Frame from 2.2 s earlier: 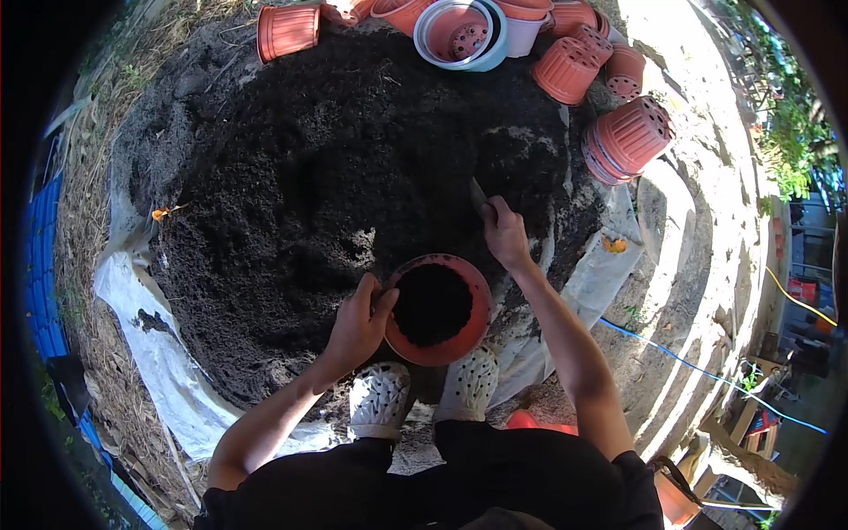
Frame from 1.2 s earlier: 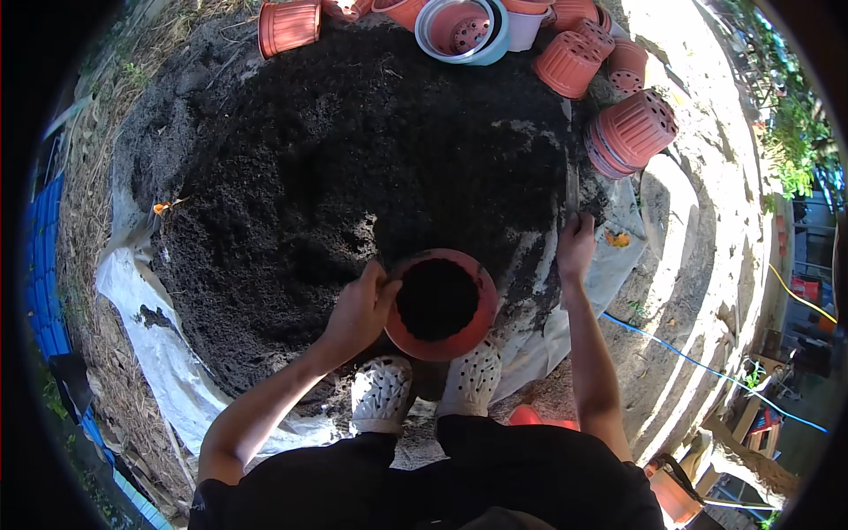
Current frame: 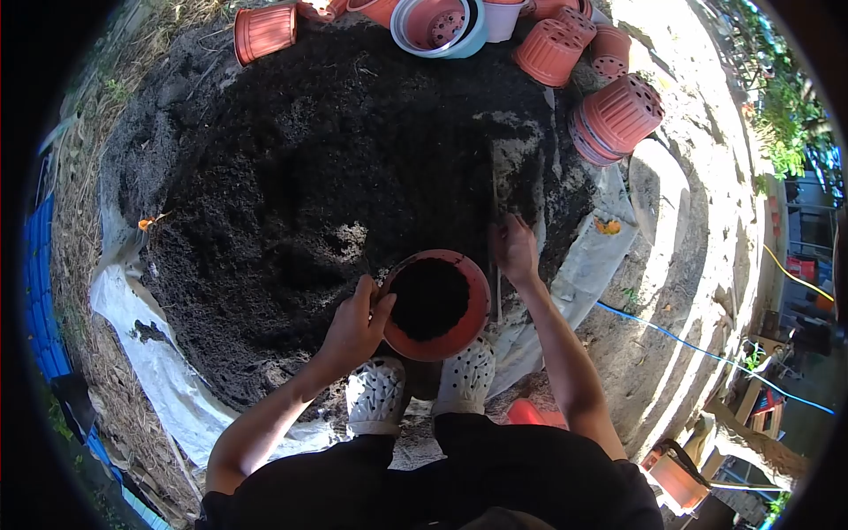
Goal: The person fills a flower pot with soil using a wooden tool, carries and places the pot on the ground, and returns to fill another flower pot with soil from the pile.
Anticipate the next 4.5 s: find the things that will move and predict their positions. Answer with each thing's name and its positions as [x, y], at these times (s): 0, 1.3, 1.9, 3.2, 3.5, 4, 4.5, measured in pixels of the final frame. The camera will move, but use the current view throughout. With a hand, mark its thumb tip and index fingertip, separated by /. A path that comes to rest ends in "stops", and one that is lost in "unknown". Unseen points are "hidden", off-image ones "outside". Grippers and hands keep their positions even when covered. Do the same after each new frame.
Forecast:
flat wooden stick: [497, 225] [468, 222] [493, 232] [534, 227] [526, 224] [522, 219] [501, 195]
right hand: [498, 226]/[503, 226] [470, 221]/[469, 220] [494, 226]/[492, 230] [533, 222]/[533, 226] [525, 218]/[525, 221] [523, 216]/[522, 217] [501, 191]/[503, 193]

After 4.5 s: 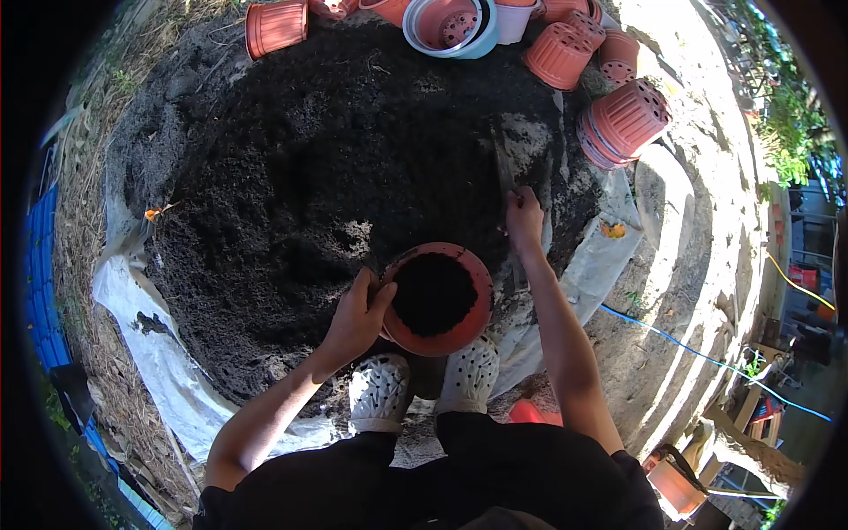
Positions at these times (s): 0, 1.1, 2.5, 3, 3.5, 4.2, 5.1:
flat wooden stick: [509, 196] [542, 225] [542, 230] [482, 225] [515, 257] [539, 217] [483, 215]
left hand: [393, 287]/[382, 295] [389, 273]/[379, 283] [400, 282]/[384, 288] [401, 282]/[387, 291] [392, 270]/[380, 280] [407, 302]/[392, 307] [396, 291]/[384, 299]
right hand: [510, 191]/[511, 194] [549, 244]/[545, 244] [548, 240]/[546, 244] [484, 229]/[485, 236] [530, 268]/[529, 266] [543, 224]/[541, 230] [489, 220]/[487, 225]

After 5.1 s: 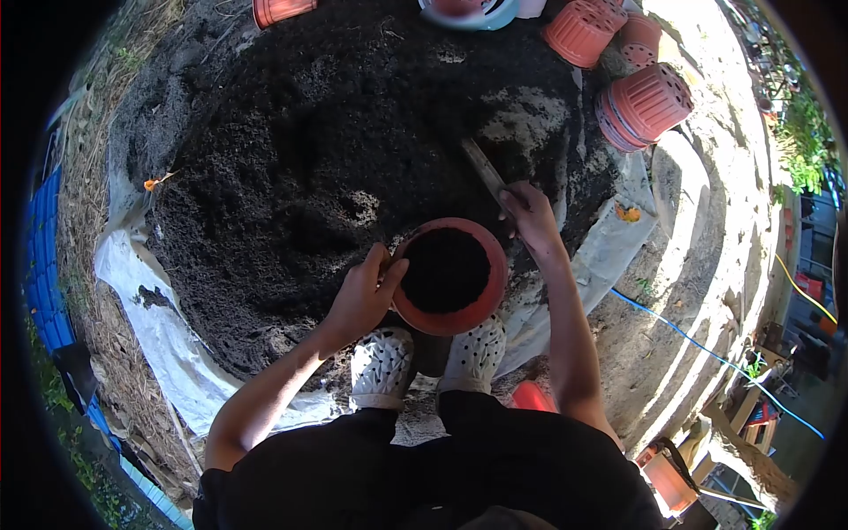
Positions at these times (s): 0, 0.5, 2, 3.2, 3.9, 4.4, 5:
flat wooden stick: [497, 188] [542, 272] hidden hidden hidden hidden hidden
right hand: [503, 193]/[501, 198] [564, 282]/[559, 267] unknown

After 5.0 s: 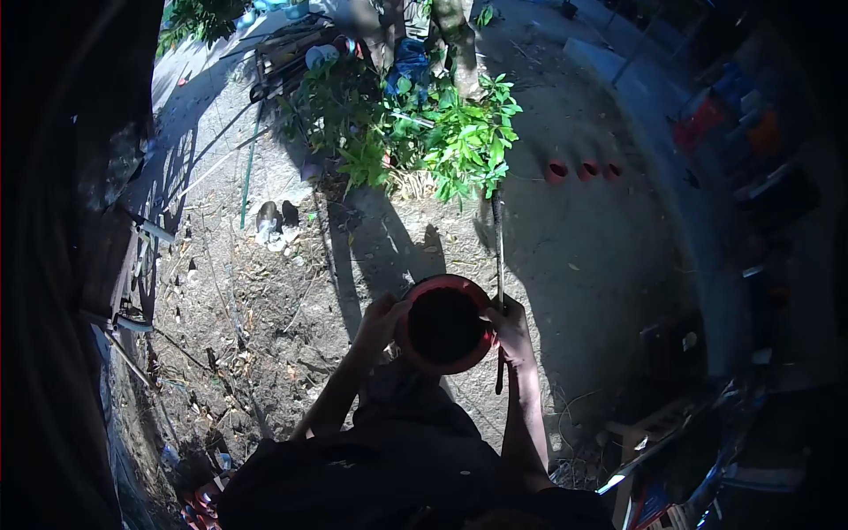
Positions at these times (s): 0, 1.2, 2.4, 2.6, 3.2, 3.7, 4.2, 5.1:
terracotta-colored plastic flower pot: [445, 325] [691, 160] [693, 176] [676, 187] [635, 201] stops
flat wooden stick: [501, 291] [695, 162] [691, 169] [676, 186] [639, 203] [636, 205] [647, 207] [692, 155]
left hand: [408, 302]/[404, 314] [674, 153]/[670, 158] [682, 187]/[679, 187] [668, 195]/[665, 195] [624, 208]/[621, 208] [620, 207]/[617, 206] [631, 213]/[625, 214] [704, 180]/[698, 182]
right hand: [482, 311]/[484, 311] [692, 166]/[693, 169] [693, 172]/[693, 175] [675, 187]/[676, 192] [637, 203]/[637, 206] [634, 205]/[634, 207] [645, 208]/[645, 210] [695, 158]/[692, 157]

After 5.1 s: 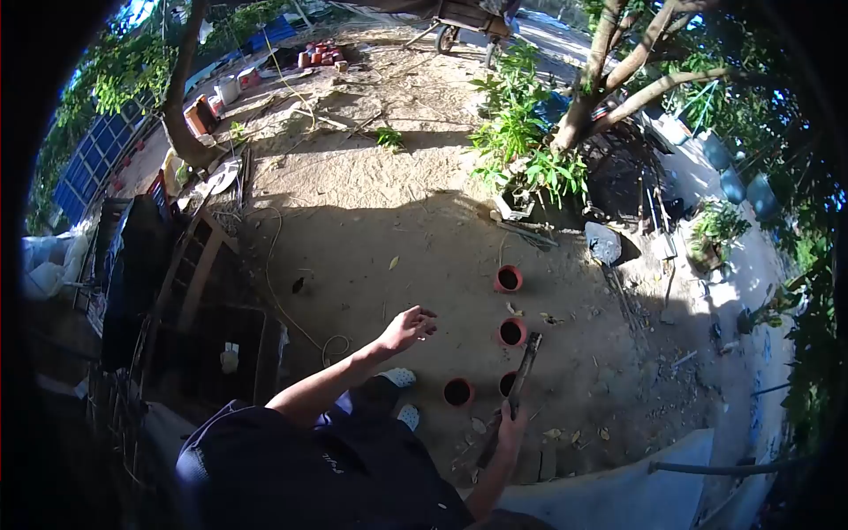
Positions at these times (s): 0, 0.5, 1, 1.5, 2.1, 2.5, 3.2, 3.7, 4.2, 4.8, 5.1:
flat wooden stick: [511, 397] [412, 298] [383, 251] [414, 182] [396, 96] [387, 55] [350, 26] [340, 20] [338, 19] [324, 19] [308, 20]
left hand: [432, 321]/[434, 318] [326, 306]/[332, 302] [297, 256]/[305, 255] unknown
right hand: [505, 401]/[507, 401] [412, 303]/[415, 309] [379, 258]/[381, 264] [410, 184]/[410, 191] [391, 97]/[394, 103] [384, 56]/[384, 59] [348, 26]/[348, 28] [338, 20]/[339, 22] [337, 19]/[336, 21] [322, 19]/[321, 20] [307, 20]/[306, 21]

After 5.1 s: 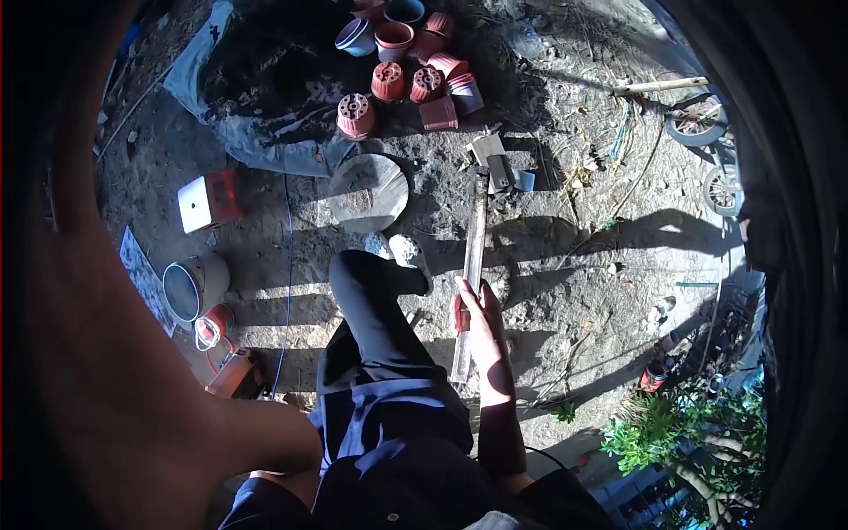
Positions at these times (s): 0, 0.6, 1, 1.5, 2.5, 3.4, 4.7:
flat wooden stick: [472, 276] [319, 104] [302, 70] [356, 50] [342, 48] [239, 97] [263, 94]
terracotta-colored plastic flower pot: [394, 37] [394, 37] [394, 37] [394, 37] [340, 28] [214, 80] [226, 92]
right hand: [463, 281]/[462, 294] [308, 110]/[306, 118] [297, 68]/[295, 77] [352, 44]/[354, 50] [329, 48]/[328, 50] [238, 96]/[235, 100] [262, 91]/[259, 95]

